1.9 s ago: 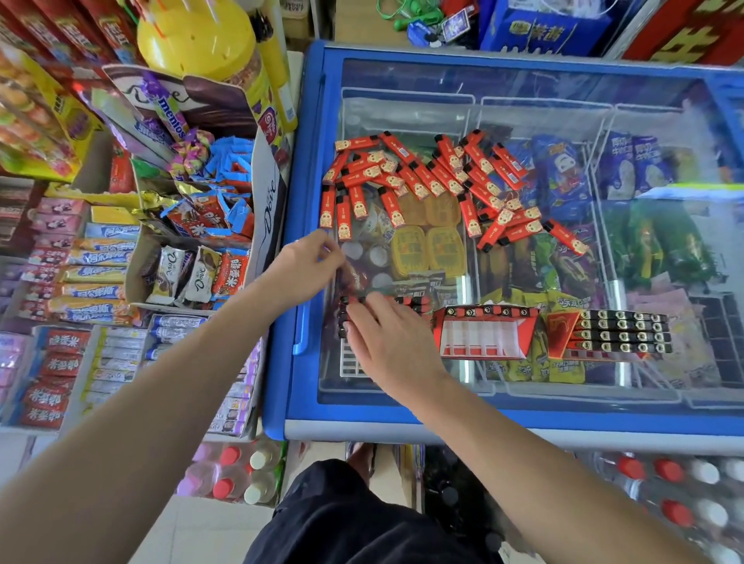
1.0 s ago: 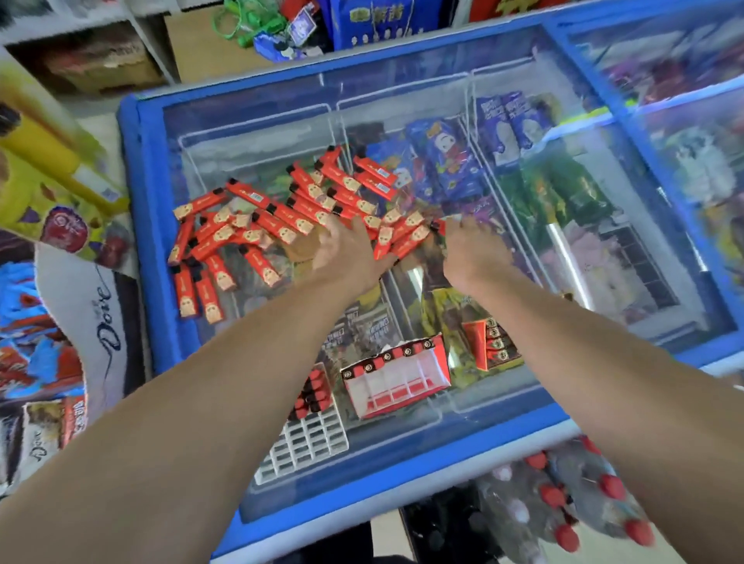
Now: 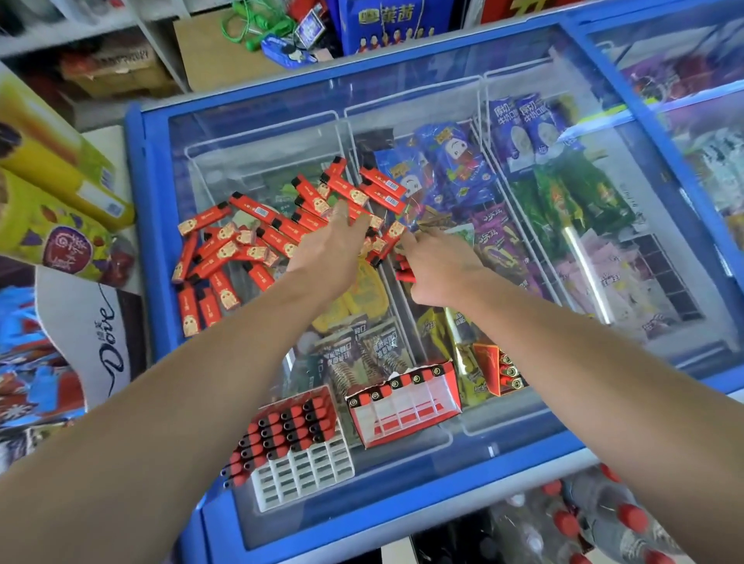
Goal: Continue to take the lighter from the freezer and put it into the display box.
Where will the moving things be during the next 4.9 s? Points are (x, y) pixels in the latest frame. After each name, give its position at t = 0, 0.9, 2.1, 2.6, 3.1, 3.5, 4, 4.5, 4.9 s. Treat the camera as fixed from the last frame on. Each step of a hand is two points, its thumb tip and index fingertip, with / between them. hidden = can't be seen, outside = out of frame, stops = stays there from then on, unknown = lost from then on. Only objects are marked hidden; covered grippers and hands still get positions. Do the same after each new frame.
bunch of red lighters: (405, 270) (428, 256) (257, 507) (272, 530) (262, 519) (256, 525) (253, 523) (253, 532) (307, 508)
bunch of red lighters: (377, 244) (357, 248) (213, 405) (245, 409) (253, 411) stops
left hand: (335, 258)/(353, 227) (370, 273)/(349, 259) (225, 472)/(206, 478) (225, 460)/(204, 466) (236, 458)/(216, 461) (235, 455)/(219, 445) (240, 457)/(216, 455) stops
right hand: (414, 280)/(411, 245) (404, 258)/(405, 219) (264, 453)/(266, 460) (287, 486)/(279, 468) (284, 474)/(276, 465) (280, 475)/(270, 467) (288, 467)/(278, 468) (261, 478)/(275, 462) (307, 465)/(299, 454)

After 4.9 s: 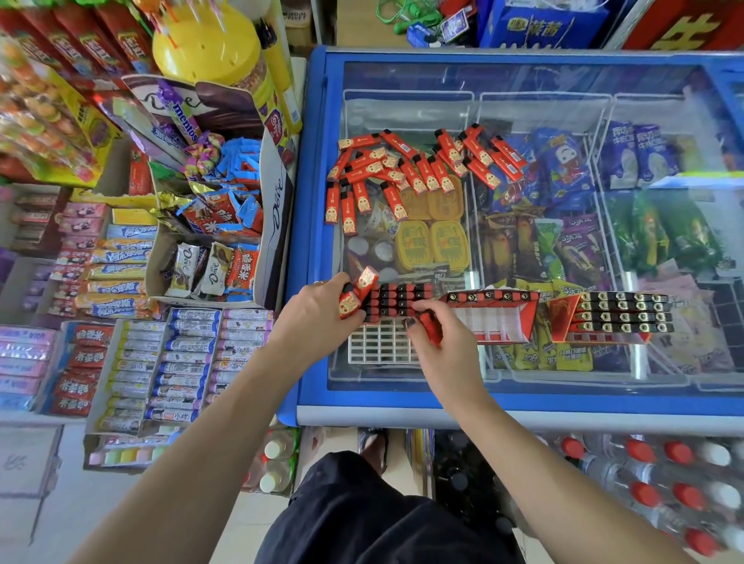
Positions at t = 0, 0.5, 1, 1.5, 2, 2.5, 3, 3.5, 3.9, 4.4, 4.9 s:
bunch of red lighters: (430, 327) (410, 332) (404, 334) (395, 338) (404, 331) (408, 330) (411, 328) hidden hidden hidden hidden
bunch of red lighters: (355, 295) (365, 297) (365, 297) (365, 297) (375, 295) (387, 300) (384, 299) (384, 300) (393, 298) (392, 308) (382, 310)
red lighter: hidden hidden hidden hidden hidden hidden hidden hidden (410, 282) (455, 288) (429, 319)
left hand: (365, 307)/(348, 296) (371, 307)/(355, 294) (372, 308)/(356, 294) (371, 306)/(355, 292) (379, 302)/(366, 285) (388, 308)/(378, 279) (390, 309)/(375, 286) (390, 308)/(376, 287) (409, 310)/(392, 300) (421, 322)/(410, 304) (396, 316)/(387, 292)
right hand: (411, 325)/(407, 315) (407, 332)/(402, 321) (403, 337)/(398, 323) (398, 340)/(391, 326) (400, 329)/(391, 314) (447, 319)/(438, 294) (418, 327)/(415, 323) (419, 339)/(412, 327) (425, 307)/(416, 297) (457, 280)/(441, 284) (442, 331)/(441, 320)

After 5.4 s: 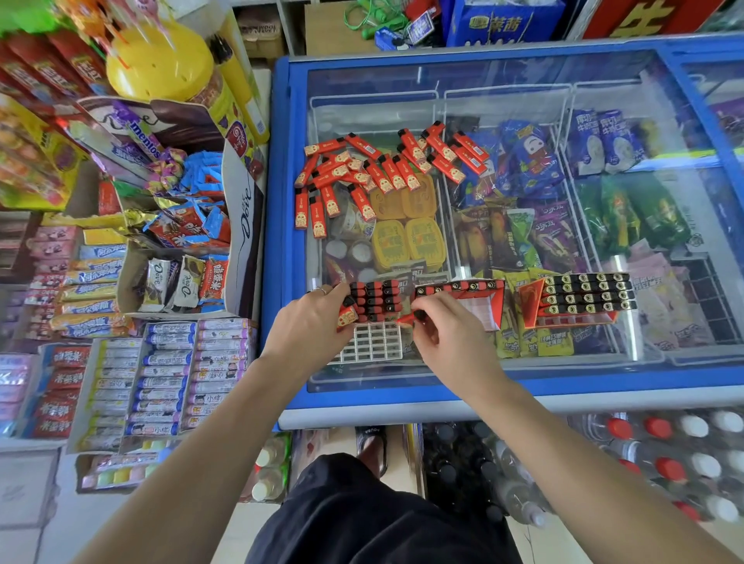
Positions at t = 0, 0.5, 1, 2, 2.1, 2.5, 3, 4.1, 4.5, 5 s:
bunch of red lighters: (346, 314) (346, 312) (309, 282) (282, 315) (277, 315) (289, 313) (296, 308) (304, 345) (287, 304) (304, 313)
red lighter: (408, 319) (396, 316) (389, 312) hidden hidden hidden hidden hidden hidden hidden
red lighter: hidden hidden hidden (316, 329) (312, 332) (344, 336) (326, 327) hidden hidden hidden
red lighter: hidden hidden hidden hidden hidden hidden hidden (315, 327) (357, 331) (347, 325)
left hand: (354, 316)/(347, 293) (353, 314)/(349, 290) (350, 276)/(330, 297) (312, 333)/(301, 319) (319, 333)/(298, 321) (313, 315)/(297, 326) (316, 312)/(307, 323) (316, 326)/(335, 331) (303, 304)/(290, 320) (327, 324)/(309, 322)
right hand: (417, 324)/(413, 312) (396, 322)/(398, 314) (402, 309)/(403, 308) (338, 319)/(325, 316) (333, 322)/(323, 314) (344, 340)/(337, 329) (344, 339)/(335, 331) (320, 307)/(312, 302) (360, 335)/(355, 325) (361, 339)/(351, 331)

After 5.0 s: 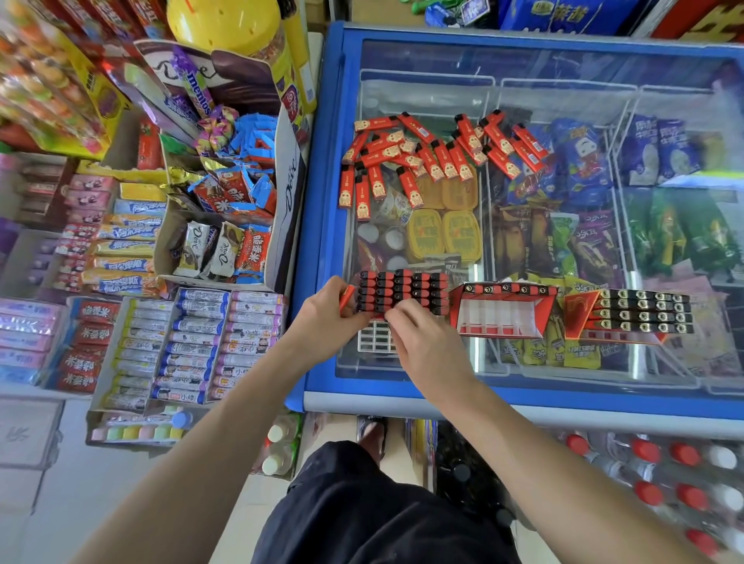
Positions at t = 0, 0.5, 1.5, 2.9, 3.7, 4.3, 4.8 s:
bunch of red lighters: (346, 297) (345, 292) (402, 287) (407, 310) hidden hidden hidden
left hand: (369, 311)/(350, 306) (370, 304)/(349, 302) (396, 263)/(389, 270) (385, 311)/(385, 282) (380, 221)/(360, 216) (380, 207)/(357, 176) (381, 209)/(364, 173)
right hand: (400, 331)/(392, 321) (395, 329)/(389, 327) (420, 307)/(423, 284) (414, 325)/(413, 324) (421, 264)/(419, 254) (413, 214)/(411, 198) (432, 195)/(428, 181)

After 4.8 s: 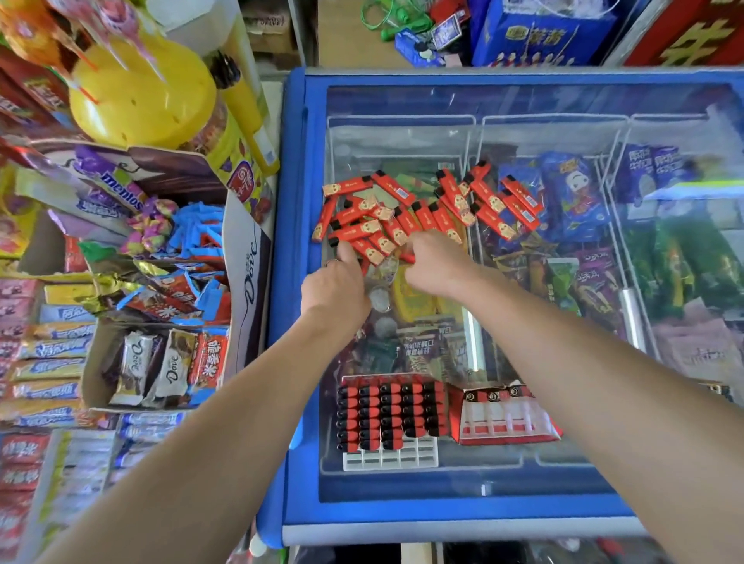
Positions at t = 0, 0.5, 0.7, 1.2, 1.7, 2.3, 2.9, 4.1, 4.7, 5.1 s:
bunch of red lighters: (421, 228) (420, 221) (413, 220) (414, 234) (429, 269) (439, 294) (474, 430) (433, 470) (431, 473) (431, 462)
bunch of red lighters: (352, 265) (367, 292) (370, 288) (372, 277) (375, 266) (366, 300) (419, 403) (376, 421) (386, 433) (382, 433)
left hand: (360, 288)/(337, 249) (352, 297)/(347, 278) (355, 291)/(357, 270) (344, 242)/(340, 217) (361, 273)/(357, 249) (364, 312)/(352, 311) (448, 435)/(429, 422) (384, 438)/(366, 429) (410, 450)/(381, 434) (413, 448)/(384, 434)
right hand: (417, 270)/(412, 250) (402, 231)/(445, 209) (397, 226)/(444, 202) (396, 248)/(432, 234) (417, 267)/(426, 269) (425, 276)/(418, 277) (433, 403)/(418, 391) (427, 458)/(426, 452) (426, 456)/(420, 443) (423, 443)/(424, 438)

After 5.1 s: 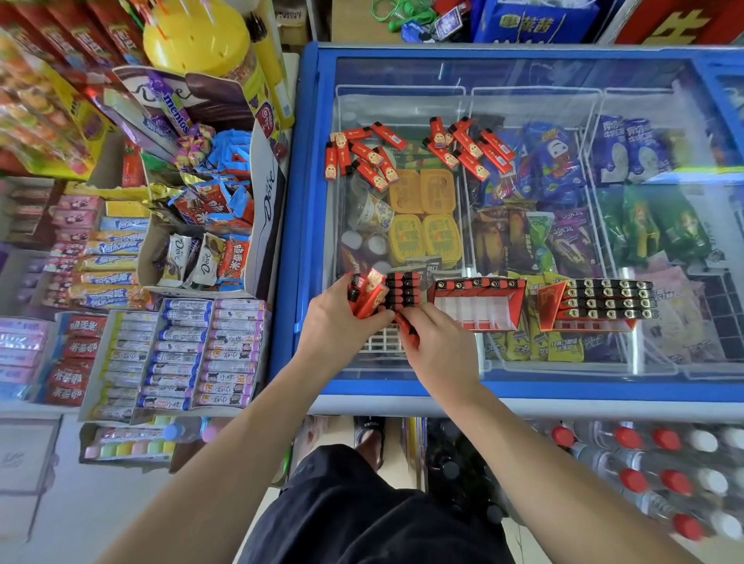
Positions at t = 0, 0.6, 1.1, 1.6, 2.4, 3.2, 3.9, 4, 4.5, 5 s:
bunch of red lighters: (407, 329) (428, 320) (448, 325) (426, 329) (430, 332) (477, 320) (471, 331) (471, 333) (443, 336) (427, 329)
bunch of red lighters: (367, 294) (374, 295) (375, 295) (375, 294) (376, 293) (397, 306) (391, 318) (389, 317) (361, 295) (363, 295)
red lighter: hidden hidden hidden hidden hidden (435, 311) (418, 331) (419, 326) (418, 326) (412, 322)
left hand: (392, 310)/(370, 300) (387, 313)/(365, 304) (389, 308)/(365, 301) (391, 306)/(367, 298) (391, 305)/(368, 299) (427, 331)/(410, 308) (409, 341)/(397, 322) (406, 337)/(392, 320) (375, 310)/(364, 302) (374, 308)/(361, 301)
right hand: (402, 319)/(403, 317) (417, 313)/(421, 302) (432, 319)/(431, 308) (418, 329)/(418, 315) (425, 327)/(420, 311) (457, 294)/(448, 283) (444, 321)/(438, 317) (439, 324)/(434, 318) (429, 334)/(426, 323) (418, 325)/(426, 312)

